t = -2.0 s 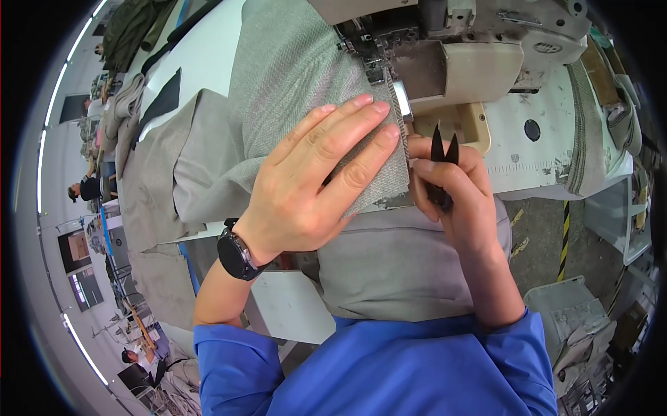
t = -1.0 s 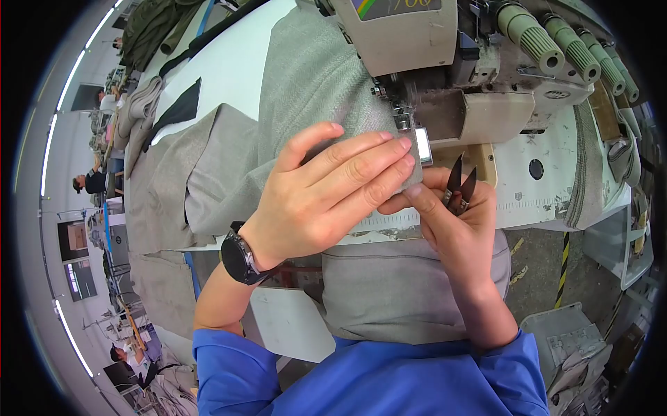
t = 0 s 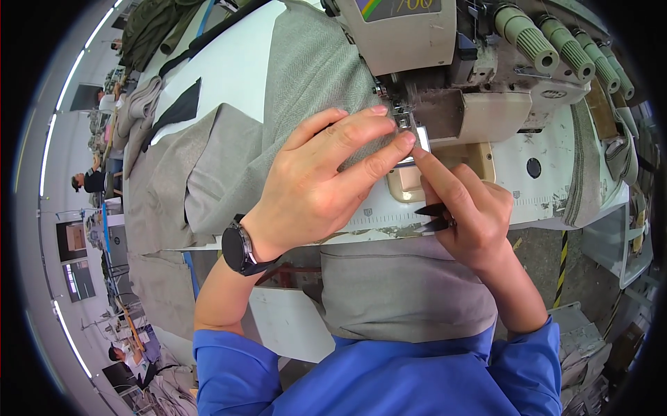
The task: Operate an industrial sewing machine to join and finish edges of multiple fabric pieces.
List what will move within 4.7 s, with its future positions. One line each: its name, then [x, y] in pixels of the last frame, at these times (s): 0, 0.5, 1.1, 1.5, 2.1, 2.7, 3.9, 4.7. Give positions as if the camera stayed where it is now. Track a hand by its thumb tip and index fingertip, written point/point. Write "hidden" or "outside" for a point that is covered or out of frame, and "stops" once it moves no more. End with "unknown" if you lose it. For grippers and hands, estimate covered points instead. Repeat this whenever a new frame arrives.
black thread snips: [440, 216] [438, 216] [435, 209] [435, 195] [431, 204] [377, 117] hidden hidden
large grey fabric panel: [307, 88] [307, 83] [304, 85] [303, 92] [272, 120] [249, 165] [329, 282] [389, 289]
left hand: [365, 163]/[406, 142] [361, 155]/[401, 136] [361, 154]/[400, 135] [357, 158]/[392, 137] [370, 145]/[375, 88] [344, 177]/[326, 127] [171, 280]/[169, 277] [262, 311]/[261, 309]
right hand: [438, 181]/[424, 149] [442, 190]/[424, 149] [447, 188]/[421, 143] [456, 182]/[423, 130] [438, 225]/[433, 184] [379, 127]/[382, 117] [606, 347]/[610, 333] [604, 241]/[599, 242]

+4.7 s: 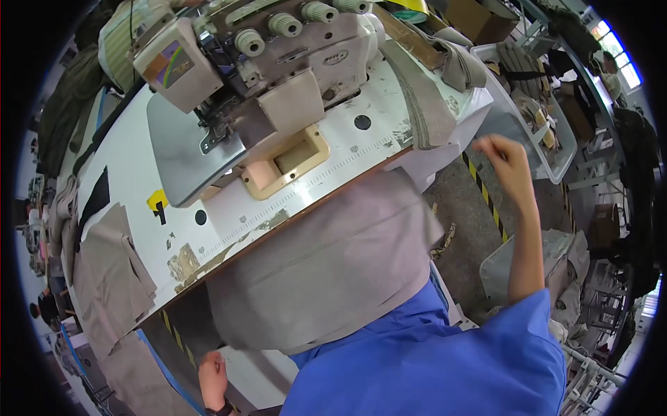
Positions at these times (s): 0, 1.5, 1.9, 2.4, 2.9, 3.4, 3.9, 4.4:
black thread snips: hidden [399, 134] [432, 91] [281, 231] [335, 230] [310, 275] [178, 345] [281, 228]
large grey fabric panel: [113, 276] [113, 276] [113, 276] [113, 276] [113, 276] [107, 281] [119, 293] [159, 232]
narrow grey fabric strip: [422, 104] [336, 144] [238, 223] [219, 191] [250, 180] [241, 183] [241, 183] [259, 178]
narrow grey fabric strip: hidden [342, 100] [416, 95] [420, 102] stops
left hand: [222, 361]/[220, 360] [323, 138]/[329, 116] [231, 254]/[237, 199] [219, 197]/[204, 167] [185, 232]/[158, 213] [81, 304]/[83, 301] [98, 346]/[88, 333] [214, 153]/[210, 148]
right hand: [481, 142]/[479, 148] [364, 148]/[362, 147] [396, 87]/[407, 75] [255, 244]/[265, 235] [316, 234]/[320, 215] [291, 284]/[285, 268] [175, 323]/[157, 317] [253, 223]/[273, 222]

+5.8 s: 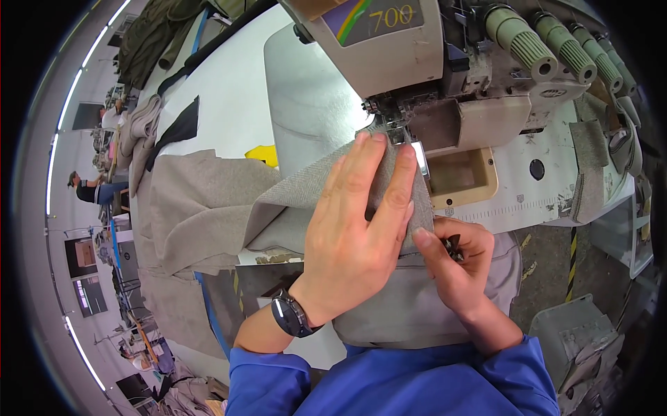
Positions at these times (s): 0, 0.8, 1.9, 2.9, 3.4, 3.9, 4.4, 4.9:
black thread snips: [451, 248] [416, 301] [443, 271] [436, 216] [439, 210] [439, 207] [447, 214] [454, 202]
large grey fabric panel: [287, 208] [311, 198] [315, 208] [286, 161] [286, 161] [279, 152] [296, 158] [283, 150]
narrow grey fabric strip: hidden hidden hidden hidden [407, 259] [400, 247] [418, 204] hidden
left hand: [396, 203]/[404, 154] [372, 265]/[341, 275] [383, 293]/[399, 271] [385, 207]/[401, 181] [383, 205]/[392, 176] [375, 196]/[405, 146] [372, 234]/[389, 217] [378, 207]/[403, 182]
right hand: [416, 231]/[425, 256] [386, 275]/[403, 279] [396, 269]/[402, 259] [398, 221]/[393, 219] [405, 214]/[395, 214] [400, 206]/[390, 198] [405, 218]/[399, 214] [407, 211]/[399, 203]

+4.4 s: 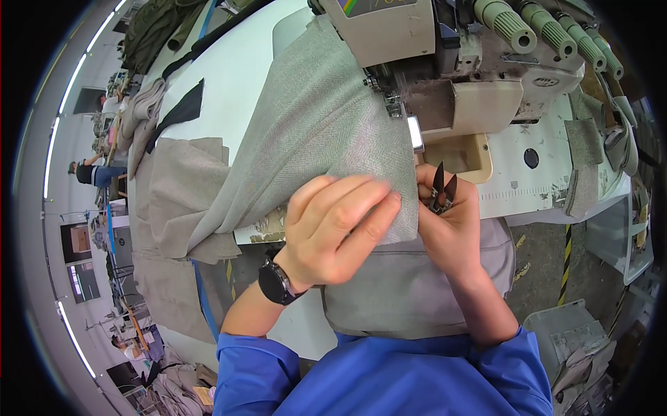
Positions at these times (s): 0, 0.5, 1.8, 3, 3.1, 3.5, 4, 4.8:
black thread snips: [442, 191] [448, 180] [431, 201] [370, 98] [415, 125] hidden hidden [617, 205]
large grey fabric panel: [297, 135] [285, 127] [280, 119] [254, 172] [255, 173] [208, 158] outside [382, 309]
left hand: [367, 208]/[385, 189] [374, 182]/[399, 155] [362, 169]/[395, 133] [348, 166]/[318, 123] [339, 172]/[321, 138] [161, 182]/[157, 171] [88, 321]/[85, 307] [209, 195]/[196, 176]
right hand: [400, 194]/[395, 190] [402, 187]/[395, 179] [450, 182]/[413, 137] [390, 112]/[380, 92] [401, 144]/[395, 117] [359, 78]/[301, 28] unknown

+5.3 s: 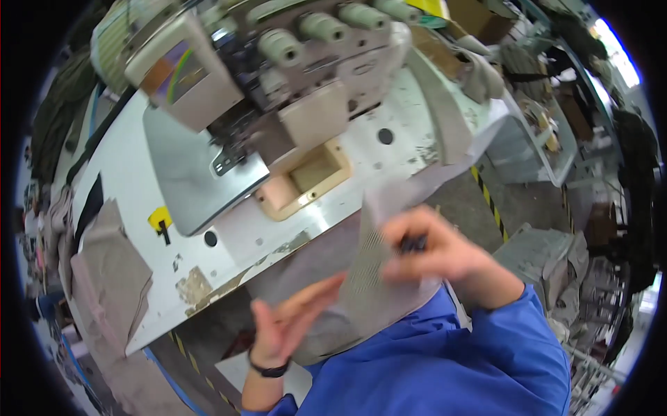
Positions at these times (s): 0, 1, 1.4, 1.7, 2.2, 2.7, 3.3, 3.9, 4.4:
black thread snips: [413, 243] [305, 267] [287, 253] [326, 289] [358, 275] [339, 308] [99, 373] [314, 233] [331, 239]
large grey fabric panel: [109, 276] [109, 276] [109, 276] [109, 276] [111, 282] [91, 284] [64, 339] [156, 262] [154, 262]
narrow grey fabric strip: [377, 255] [253, 235] [236, 230] [262, 233] [253, 210] [253, 210] [253, 210] [269, 205] hidden
left hand: [247, 293]/[330, 282] [261, 239]/[223, 194] [223, 213]/[213, 176] [274, 229]/[233, 180] [142, 278]/[134, 274] [50, 297]/[54, 290] unknown
right hand: [389, 272]/[379, 260] [279, 287]/[261, 267] [253, 264]/[244, 245] [295, 297]/[288, 285] [335, 270]/[339, 263] [316, 312]/[315, 288] [112, 371]/[97, 350] [276, 238]/[284, 240] [292, 240]/[305, 250]

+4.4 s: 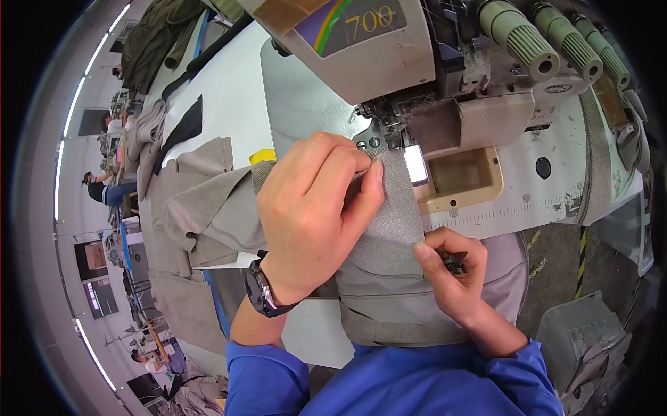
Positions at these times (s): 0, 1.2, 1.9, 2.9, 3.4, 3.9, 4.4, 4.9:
black thread snips: [454, 263] [467, 240] [457, 234] [452, 219] [452, 217] [450, 212] [452, 215] [466, 200]
large grey fabric panel: [245, 213] [260, 234] [300, 238] [284, 183] [289, 182] [275, 188] [287, 182] [278, 190]
narrow grey fabric strip: hidden hidden [412, 214] [417, 198] [419, 190] hidden hidden hidden
left hand: [364, 166]/[358, 168] [384, 226]/[390, 199] [314, 284]/[313, 272] [381, 205]/[376, 209] [374, 215]/[377, 210] [380, 222]/[402, 186] [375, 229]/[404, 201] [386, 205]/[411, 174]
right hand: [414, 247]/[422, 261] [415, 224]/[420, 240] [405, 228]/[408, 229] [401, 227]/[396, 215] [403, 230]/[400, 219] [403, 217]/[397, 208] [408, 216]/[400, 210] [412, 199]/[403, 198]

